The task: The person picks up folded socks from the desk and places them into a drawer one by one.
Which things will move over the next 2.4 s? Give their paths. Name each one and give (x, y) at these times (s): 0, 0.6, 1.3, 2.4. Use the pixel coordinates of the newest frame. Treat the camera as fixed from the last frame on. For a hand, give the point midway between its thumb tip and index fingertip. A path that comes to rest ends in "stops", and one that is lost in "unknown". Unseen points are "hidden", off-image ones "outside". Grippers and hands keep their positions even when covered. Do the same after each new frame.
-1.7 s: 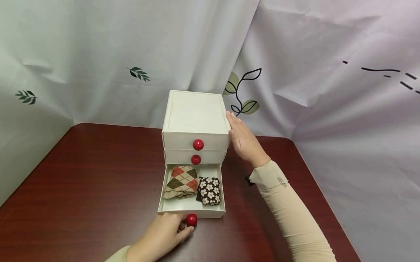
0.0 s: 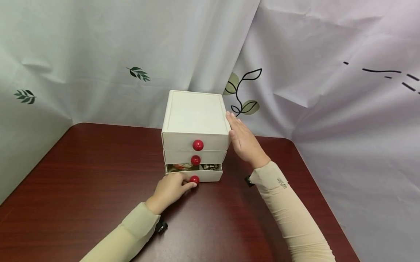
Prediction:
left hand: (189, 189) (189, 182) (183, 171) (188, 183)

